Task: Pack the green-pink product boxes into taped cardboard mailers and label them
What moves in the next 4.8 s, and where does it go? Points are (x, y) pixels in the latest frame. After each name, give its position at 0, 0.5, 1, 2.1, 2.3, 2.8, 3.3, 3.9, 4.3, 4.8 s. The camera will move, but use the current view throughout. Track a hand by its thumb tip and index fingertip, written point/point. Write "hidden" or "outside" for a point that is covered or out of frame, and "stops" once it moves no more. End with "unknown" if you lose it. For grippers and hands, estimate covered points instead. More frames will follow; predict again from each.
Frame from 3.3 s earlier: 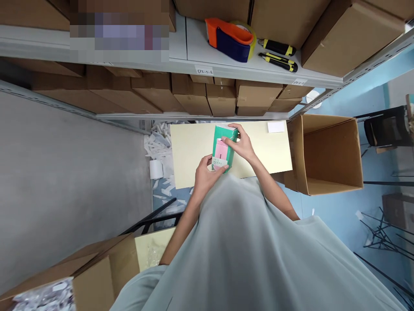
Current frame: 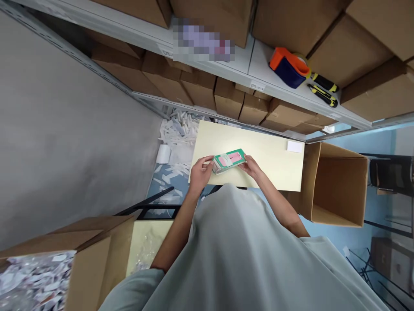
green-pink product box: (229, 161) (207, 139) stops
small cardboard mailer with white label: hidden hidden hidden outside outside outside outside outside (203, 213) (253, 164)
left hand: (215, 162)/(213, 158) (205, 152)/(203, 150) (197, 158)/(195, 157) outside outside outside outside outside (196, 230)/(182, 217) (240, 168)/(233, 159)
right hand: (243, 154)/(243, 156) (204, 120)/(204, 122) (205, 121)/(206, 119) outside outside outside outside outside (258, 188)/(258, 171) (271, 170)/(271, 166)

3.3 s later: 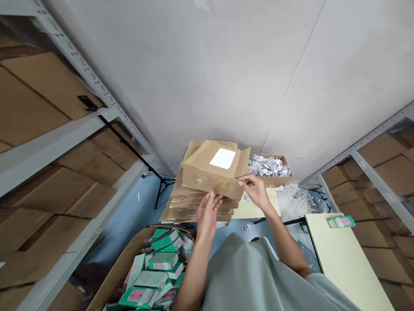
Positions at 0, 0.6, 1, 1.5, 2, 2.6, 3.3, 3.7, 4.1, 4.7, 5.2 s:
small cardboard mailer with white label: (216, 168) (307, 192) (356, 228) (387, 266) (385, 277) (393, 282) (382, 278) (384, 273) (381, 270) (376, 268) (379, 264)
left hand: (213, 192)/(212, 193) (310, 202)/(299, 194) (354, 226)/(341, 216) (369, 254)/(363, 245) (372, 256)/(368, 252) (372, 259)/(375, 259) (372, 268)/(371, 261) (365, 257)/(369, 250) (363, 250)/(363, 249) (359, 249)/(357, 248) outside
right hand: (238, 181)/(238, 181) (319, 239)/(314, 234) (405, 273)/(402, 272) (397, 303)/(398, 302) (388, 305)/outside outside (378, 291)/(377, 290) (383, 298)/(391, 298) (387, 294)/(380, 288) (381, 294)/(376, 290) outside

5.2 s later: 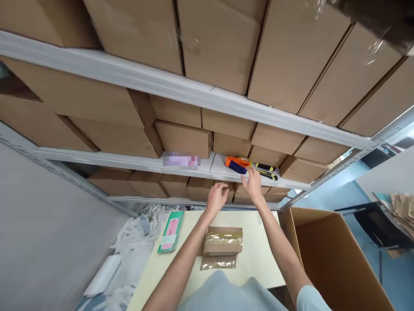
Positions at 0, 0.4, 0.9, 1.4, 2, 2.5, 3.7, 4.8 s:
orange and blue tape dispenser: (237, 164) (237, 163) (233, 201) (221, 228) (217, 244) (223, 255) (240, 234) (252, 237)
left hand: (226, 190)/(228, 188) (232, 187)/(234, 184) (225, 220)/(226, 214) (196, 245)/(196, 225) (192, 251)/(197, 247) (203, 249)/(204, 253) (201, 237)/(199, 239) (212, 242)/(210, 242)
right hand: (242, 176)/(244, 171) (238, 169)/(240, 164) (231, 215)/(230, 211) (212, 248)/(214, 236) (220, 260)/(225, 255) (220, 273)/(231, 261) (235, 239)/(248, 238) (246, 245)/(259, 245)

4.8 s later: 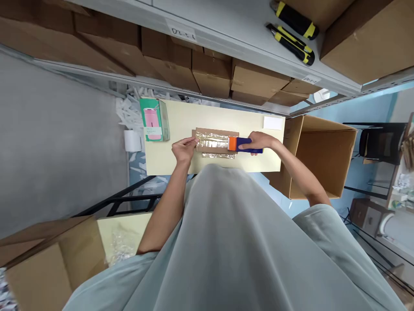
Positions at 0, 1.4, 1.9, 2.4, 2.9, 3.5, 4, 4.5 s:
small cardboard mailer with white label: (216, 143) (220, 143) (220, 142) (220, 142) (220, 144) (225, 143) (222, 133) (217, 144)
orange and blue tape dispenser: (245, 144) (260, 143) (244, 26) outside outside stops
left hand: (199, 139)/(197, 138) (206, 137)/(201, 129) (243, 76)/(242, 43) (212, 96)/(209, 76) (207, 143)/(203, 140) (218, 138)/(209, 136) (202, 140)/(202, 134) (195, 150)/(196, 140)
right hand: (237, 152)/(251, 153) (255, 145)/(259, 147) (244, 61)/(247, 41) (224, 1)/outside (232, 145)/(240, 136) (236, 138)/(248, 135) (242, 143)/(242, 135) (234, 145)/(238, 143)

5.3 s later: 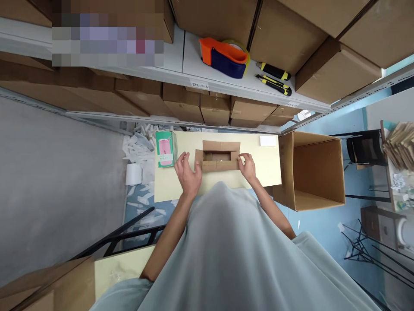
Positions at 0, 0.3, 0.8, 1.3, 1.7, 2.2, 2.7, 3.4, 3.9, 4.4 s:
small cardboard mailer with white label: (220, 157) (219, 156) (218, 165) (218, 170) (192, 221) outside outside outside outside outside
clear crinkled plastic wrap: (120, 274) (120, 274) (120, 274) (120, 274) (120, 274) (120, 274) (107, 299) outside outside outside
left hand: (198, 161)/(194, 154) (215, 168)/(212, 163) (209, 176)/(204, 170) (210, 189)/(205, 178) (189, 248)/(174, 244) outside outside outside outside outside
right hand: (239, 157)/(237, 156) (228, 156)/(229, 158) (232, 165)/(235, 158) (232, 164)/(231, 158) (204, 197)/(201, 195) (122, 288)/(112, 284) (108, 299)/(114, 292) outside outside/(95, 310) outside

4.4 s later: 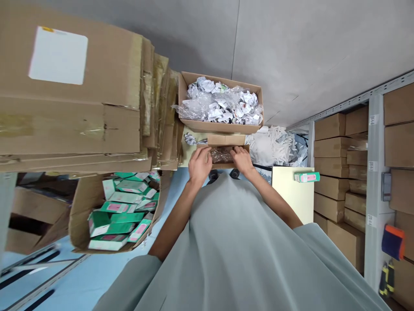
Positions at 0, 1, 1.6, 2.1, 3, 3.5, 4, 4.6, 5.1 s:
green-pink product box: (307, 177) (307, 177) (307, 177) (307, 177) (307, 177) (307, 177) (307, 178) (330, 197) (311, 222)
small cardboard mailer with white label: (222, 153) (232, 156) (220, 154) (221, 157) (298, 214) (307, 218) stops
clear crinkled plastic wrap: (221, 155) (267, 198) (267, 198) (267, 198) (267, 198) (267, 198) (267, 198) (267, 198) hidden
crumpled white paper: (193, 139) (201, 139) (222, 154) (275, 195) (275, 195) (275, 195) (275, 195) (275, 195) hidden
left hand: (208, 155)/(212, 148) (199, 141)/(198, 140) (220, 160)/(219, 150) (197, 162)/(192, 151) (288, 194)/(293, 189) (299, 198)/(302, 194) (300, 184)/(301, 173) (321, 198)/(324, 190) (304, 208)/(311, 212)
right hand: (233, 155)/(231, 154) (255, 157)/(254, 159) (242, 157)/(241, 158) (246, 161)/(243, 162) (299, 232)/(292, 231) (302, 234)/(298, 233) (318, 242)/(313, 238) (340, 245)/(337, 241) (309, 236)/(318, 229)

